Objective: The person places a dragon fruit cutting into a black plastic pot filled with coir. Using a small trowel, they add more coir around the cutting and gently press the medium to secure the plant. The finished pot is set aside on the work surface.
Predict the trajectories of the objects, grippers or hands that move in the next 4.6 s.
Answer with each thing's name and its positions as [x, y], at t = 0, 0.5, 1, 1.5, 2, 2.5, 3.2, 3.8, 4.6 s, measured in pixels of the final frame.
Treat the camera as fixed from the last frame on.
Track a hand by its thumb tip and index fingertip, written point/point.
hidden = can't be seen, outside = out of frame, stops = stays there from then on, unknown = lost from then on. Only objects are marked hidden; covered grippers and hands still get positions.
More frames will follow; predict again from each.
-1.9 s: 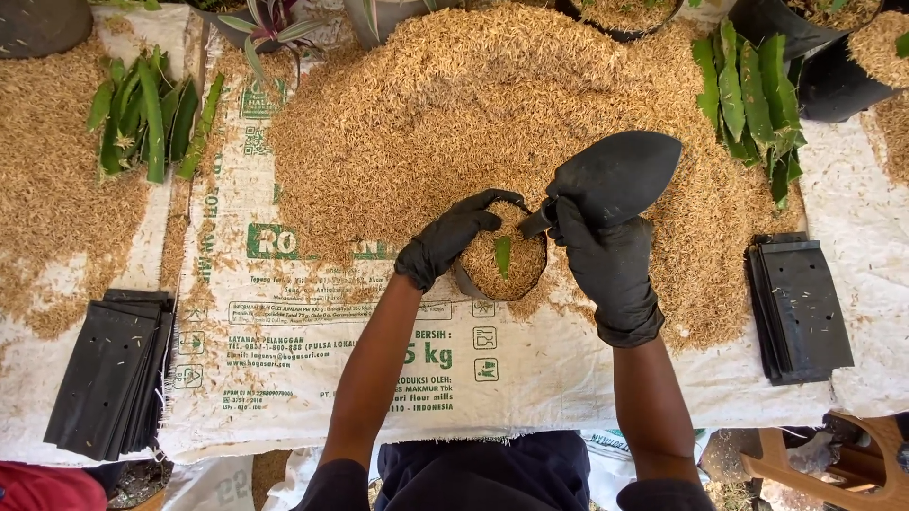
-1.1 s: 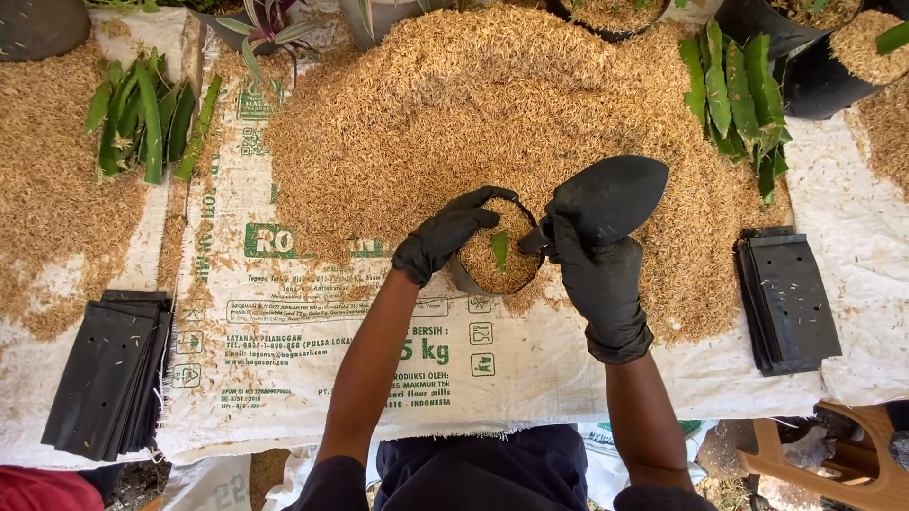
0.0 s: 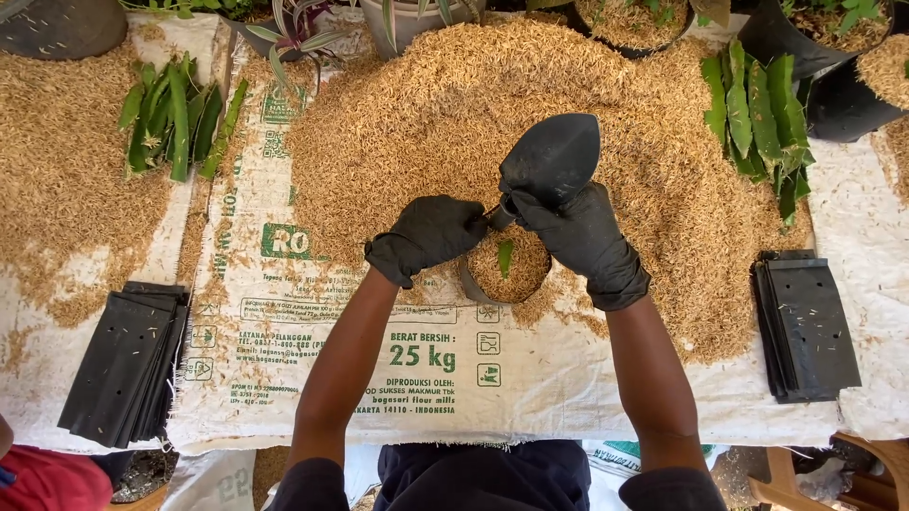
small black garden trowel: [543, 170] [580, 169] [537, 172] [504, 179] [685, 254] [581, 293] [626, 294] [554, 283] [618, 271]
left hand: [490, 220]/[481, 224] [472, 221]/[464, 243] [478, 256]/[466, 244] [478, 251]/[468, 241] [483, 264]/[466, 267] [481, 268]/[468, 268] [479, 288]/[471, 257] [485, 292]/[477, 288] [503, 312]/[496, 293]
right hand: [523, 195]/[521, 184] [546, 187]/[544, 176] [508, 203]/[505, 189] [492, 217]/[487, 199] [630, 249]/[646, 232] [536, 292]/[569, 273] [559, 290]/[580, 267] [525, 290]/[536, 267] [558, 288]/[583, 261]

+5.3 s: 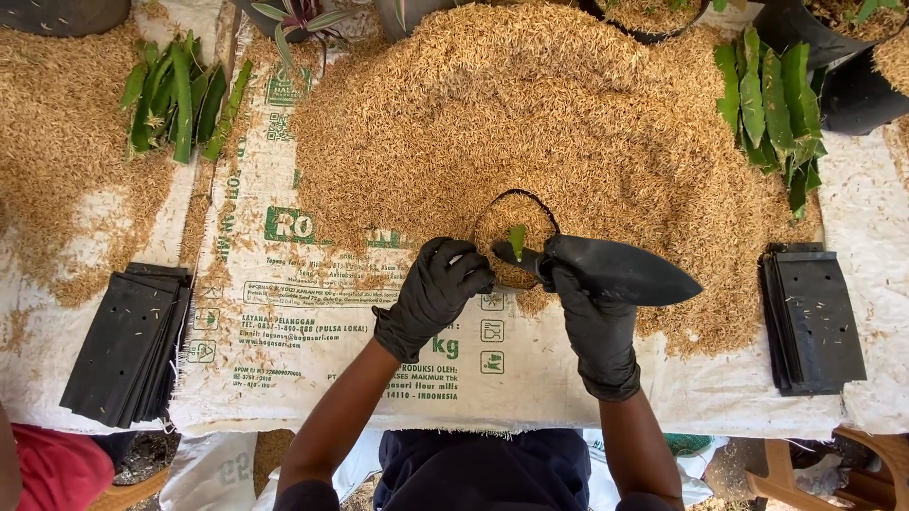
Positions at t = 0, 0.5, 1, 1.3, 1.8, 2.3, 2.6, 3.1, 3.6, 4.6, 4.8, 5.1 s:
small black garden trowel: [598, 270] [641, 253] [644, 181] [605, 168] [611, 183] [616, 213] [606, 232] [588, 252] [580, 281] [628, 231] [640, 240] [643, 259]
left hand: [494, 284]/[486, 275] [506, 285]/[502, 239] [512, 277]/[515, 232] [510, 274]/[515, 234] [512, 279]/[519, 236] [498, 292]/[506, 244] [496, 303]/[502, 250] [480, 275]/[483, 259] [480, 266]/[473, 260] [501, 293]/[509, 235] [502, 294]/[509, 236] [506, 307]/[506, 252]
right hand: [559, 270]/[564, 246] [599, 258]/[612, 234] [600, 190]/[601, 178] [570, 181]/[571, 170] [581, 206]/[582, 194] [579, 233]/[581, 221] [570, 246]/[575, 233] [548, 265]/[561, 244] [531, 275]/[554, 256] [589, 233]/[601, 217] [595, 235]/[613, 216] [586, 260]/[605, 240]

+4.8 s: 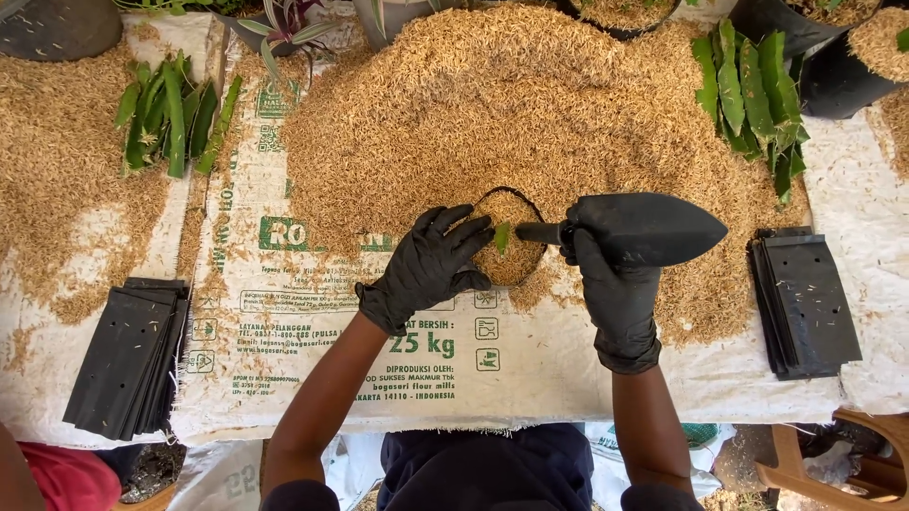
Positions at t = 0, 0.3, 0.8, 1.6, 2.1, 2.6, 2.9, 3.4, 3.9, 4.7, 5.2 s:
small black garden trowel: [623, 231] [628, 250] [607, 251] [592, 271] [615, 327] [644, 323] [641, 292] [621, 266] [607, 235] [620, 261] [591, 234]
left hand: [492, 290]/[497, 233] [497, 303]/[494, 249] [507, 311]/[505, 265] [503, 291]/[505, 275] [506, 284]/[504, 277] [480, 290]/[444, 246] [479, 264]/[441, 236] [462, 267]/[439, 235] [472, 285]/[436, 247] [469, 291]/[442, 248] [487, 304]/[437, 252]
right hand: [580, 229]/[596, 209] [572, 253]/[590, 233] [549, 275]/[568, 247] [605, 279]/[585, 286] [638, 376]/[628, 339] [652, 349]/[666, 345] [641, 296]/[657, 304] [624, 292]/[642, 286] [613, 266]/[632, 249] [629, 290]/[645, 279] [586, 239]/[601, 241]

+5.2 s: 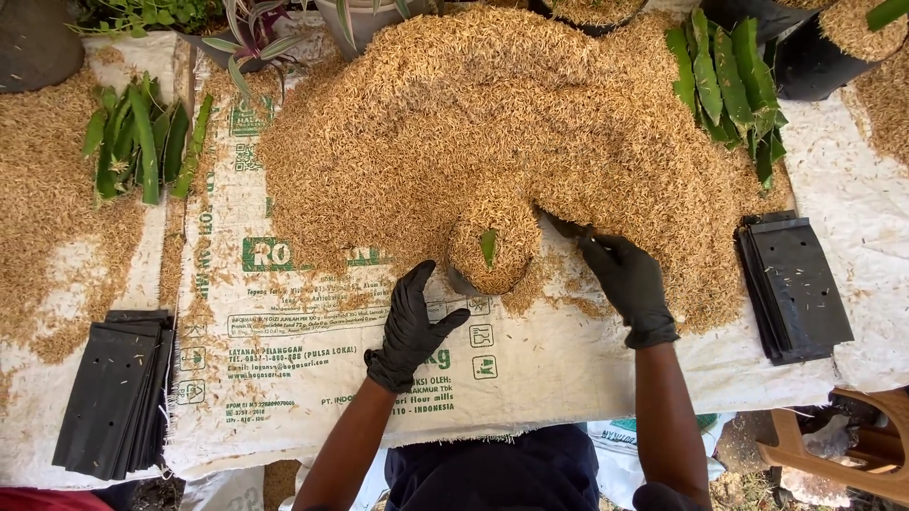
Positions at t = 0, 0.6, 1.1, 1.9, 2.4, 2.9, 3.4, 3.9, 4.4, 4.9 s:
small black garden trowel: [579, 234] [600, 258] [591, 322] [513, 309] [531, 299] [567, 319] [587, 262] [559, 223] [560, 209] [582, 270]
left hand: [480, 310]/[426, 261] [471, 307]/[433, 261] [467, 315]/[433, 269] [480, 322]/[420, 260] [468, 325]/[428, 269] [474, 295]/[458, 239] [488, 298]/[472, 237] [490, 300]/[471, 231] [477, 258]/[475, 197] [486, 286]/[482, 222]
right hand: [574, 240]/[590, 241] [621, 284]/[634, 256] [624, 360]/[623, 314] [563, 336]/[547, 307] [582, 333]/[566, 304] [614, 361]/[598, 321] [629, 307]/[628, 266] [600, 250]/[593, 214] [595, 243]/[598, 206] [617, 310]/[620, 273]

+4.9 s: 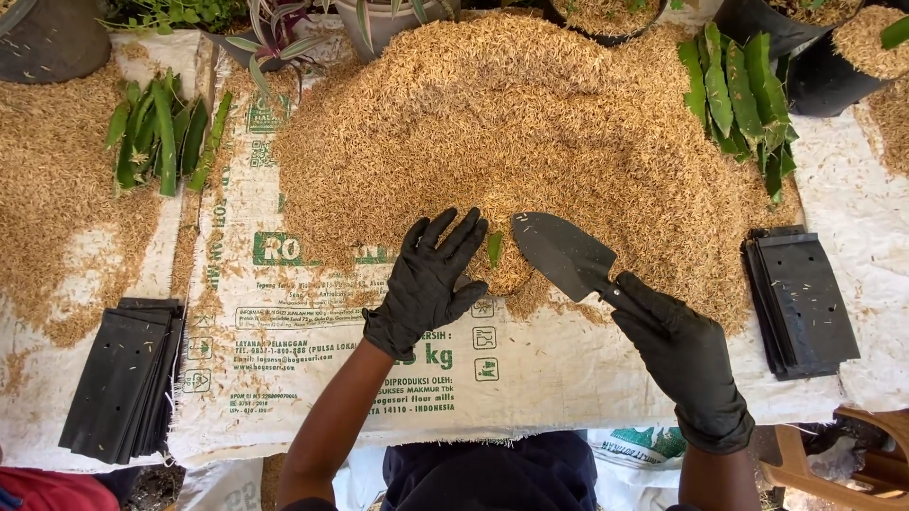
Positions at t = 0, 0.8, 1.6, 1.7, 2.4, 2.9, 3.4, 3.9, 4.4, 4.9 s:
small black garden trowel: [587, 274] [573, 311] [575, 310] [566, 306] [567, 317] [591, 287] [552, 216] [566, 243] [585, 300] [621, 305]
left hand: [491, 286]/[489, 223] [488, 310]/[484, 250] [485, 319]/[480, 266] [483, 321]/[478, 268] [476, 315]/[470, 263] [492, 323]/[488, 270] [508, 335]/[503, 279] [514, 333]/[507, 276] [491, 308]/[484, 255] [498, 322]/[493, 269]
right hand: [620, 315]/[625, 278] [613, 359]/[607, 323] [615, 359]/[615, 316] [605, 355]/[604, 312] [610, 364]/[607, 321] [635, 338]/[635, 301] [589, 247]/[586, 216] [603, 281]/[604, 247] [630, 348]/[622, 309] [648, 344]/[654, 315]

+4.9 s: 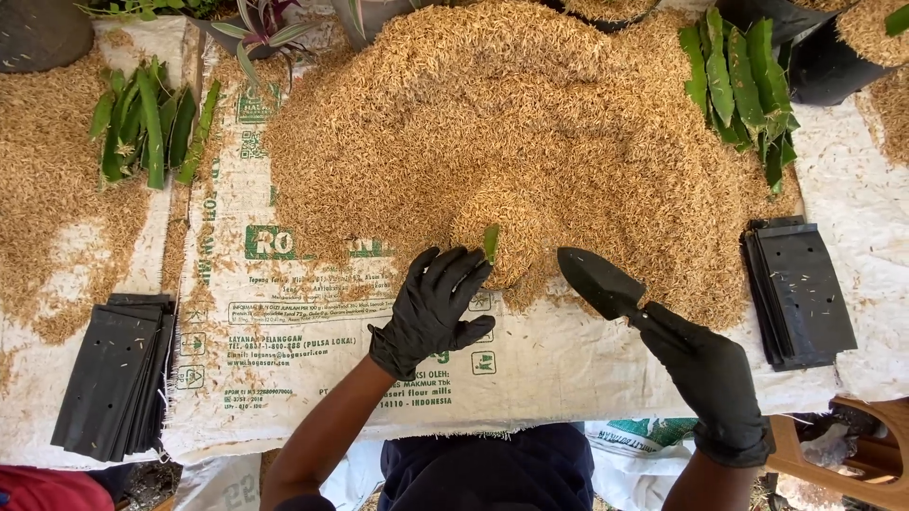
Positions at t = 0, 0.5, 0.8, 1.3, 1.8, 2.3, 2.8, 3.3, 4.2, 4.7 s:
small black garden trowel: [619, 299] [595, 254] [620, 279] [552, 309] [556, 302] [568, 316] [579, 310] [619, 281] [591, 276] [591, 282]
left hand: [495, 318]/[489, 265] [492, 322]/[486, 264] [492, 321]/[486, 265] [455, 315]/[447, 256] [459, 315]/[455, 255] [479, 304]/[478, 247] [481, 314]/[483, 260] [504, 330]/[503, 273] [490, 290]/[439, 235] [496, 298]/[447, 225]
right hand: [646, 338]/[653, 309] [614, 288]/[626, 264] [644, 320]/[654, 289] [597, 352]/[585, 312] [602, 348]/[595, 302] [613, 366]/[607, 316] [623, 361]/[619, 313] [627, 315]/[642, 296] [542, 306]/[581, 252] [501, 290]/[520, 246]

